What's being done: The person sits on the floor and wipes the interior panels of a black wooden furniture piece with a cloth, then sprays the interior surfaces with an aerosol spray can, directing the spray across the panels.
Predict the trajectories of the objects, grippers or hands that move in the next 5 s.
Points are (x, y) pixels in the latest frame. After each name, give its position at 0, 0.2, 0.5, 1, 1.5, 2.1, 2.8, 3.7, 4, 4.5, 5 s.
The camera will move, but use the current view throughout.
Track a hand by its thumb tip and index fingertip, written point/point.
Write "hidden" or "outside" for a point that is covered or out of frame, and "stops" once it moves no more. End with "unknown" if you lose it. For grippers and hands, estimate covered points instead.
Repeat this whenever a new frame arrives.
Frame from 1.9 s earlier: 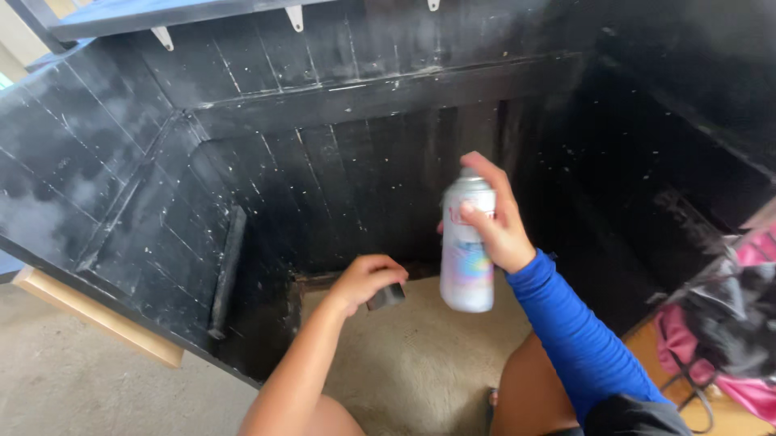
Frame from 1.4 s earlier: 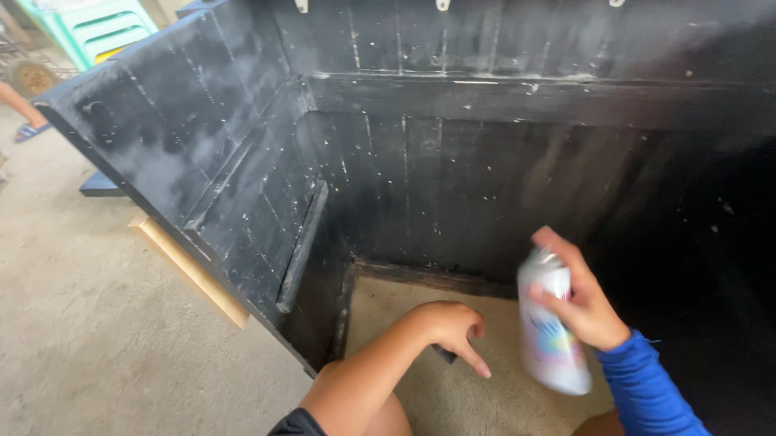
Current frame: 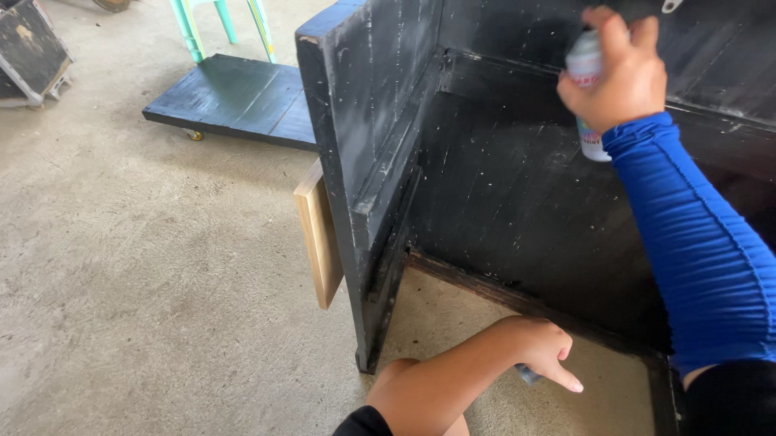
white aerosol spray can: (592, 94) (583, 95) (576, 85) (530, 77) (519, 93) (610, 101) (709, 110) outside outside (756, 258) (724, 300)
black spray can cap: (529, 372) (520, 370) (519, 371) (519, 370) (515, 370) (530, 379) (531, 378) (552, 386) (557, 390) (542, 385) (535, 375)
left hand: (575, 394)/(551, 362) (567, 390)/(547, 354) (567, 393)/(546, 357) (562, 392)/(544, 358) (558, 392)/(544, 355) (574, 403)/(558, 363) (574, 406)/(561, 365) (595, 415)/(583, 377) (599, 417)/(588, 379) (586, 412)/(574, 375) (591, 402)/(565, 363)
right hand: (569, 85)/(589, 32) (570, 82)/(584, 33) (560, 73)/(571, 35) (521, 75)/(516, 25) (498, 89)/(486, 28) (596, 88)/(605, 32) (670, 108)/(695, 53) outside (770, 204)/outside (727, 250)/(738, 211) (687, 295)/(698, 247)

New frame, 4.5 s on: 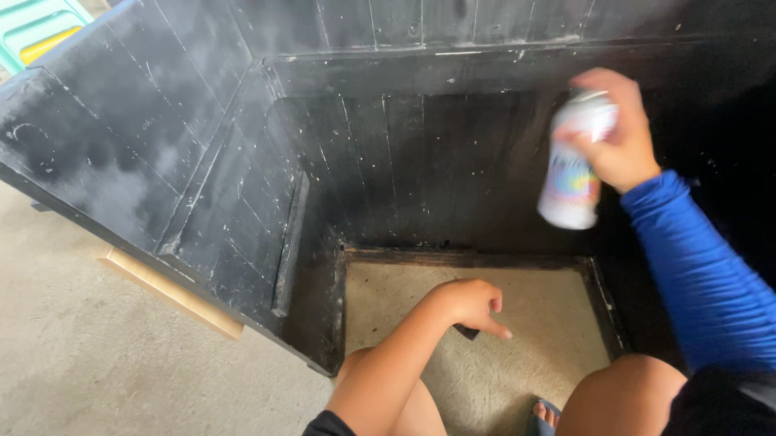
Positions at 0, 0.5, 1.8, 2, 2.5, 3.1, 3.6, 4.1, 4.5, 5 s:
white aerosol spray can: (576, 160) (555, 206) (583, 122) (680, 127) (705, 116) outside (568, 122) (464, 117) (632, 114) (379, 100)
black spray can cap: (467, 329) (455, 324) (467, 324) (458, 325) (456, 328) (454, 329) (443, 329) (415, 332) (388, 343) (383, 347)
left hand: (504, 340)/(493, 310) (500, 331)/(480, 303) (504, 331)/(490, 305) (498, 331)/(485, 305) (496, 334)/(482, 309) (494, 336)/(480, 312) (482, 336)/(470, 308) (451, 334)/(442, 303) (425, 345)/(416, 315) (420, 347)/(411, 317)
right hand: (553, 161)/(552, 124) (528, 212)/(525, 167) (581, 105)/(610, 56) (672, 98)/(733, 47) (702, 85)/(771, 35) outside (557, 97)/(603, 38) (455, 91)/(474, 42) (627, 87)/(684, 32) (368, 77)/(376, 31)

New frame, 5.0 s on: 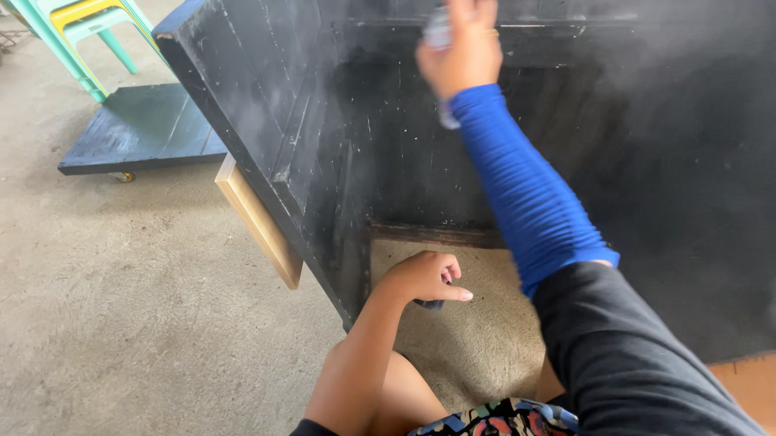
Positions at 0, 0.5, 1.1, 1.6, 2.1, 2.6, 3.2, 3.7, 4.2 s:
white aerosol spray can: (444, 68) (459, 72) (374, 48) (369, 38) (376, 53) (398, 107) (385, 151) (376, 136) (355, 168)
right hand: (435, 46)/(451, 0) (438, 48)/outside (358, 48)/outside (344, 25)/outside (347, 40)/outside (369, 99)/(367, 48) (356, 152)/(356, 87) (345, 127)/(358, 74) (319, 167)/(323, 108)

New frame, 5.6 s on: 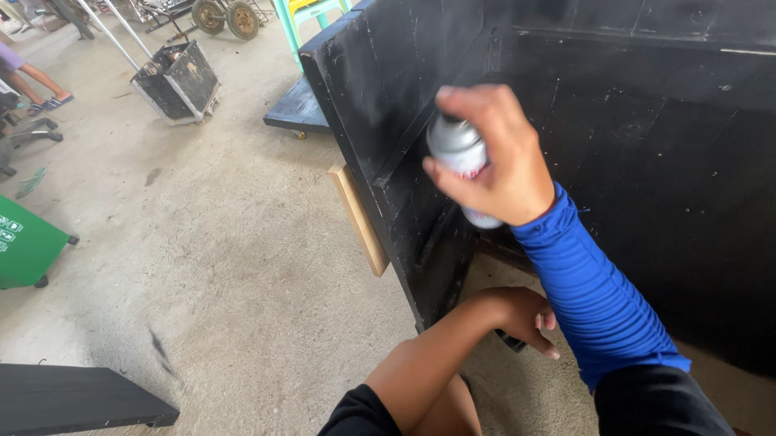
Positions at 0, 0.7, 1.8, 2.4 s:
white aerosol spray can: (466, 167) (480, 168) (534, 105) (561, 51)
right hand: (435, 160)/(452, 99) (453, 158)/(468, 99) (507, 85)/(528, 29) (541, 26)/outside

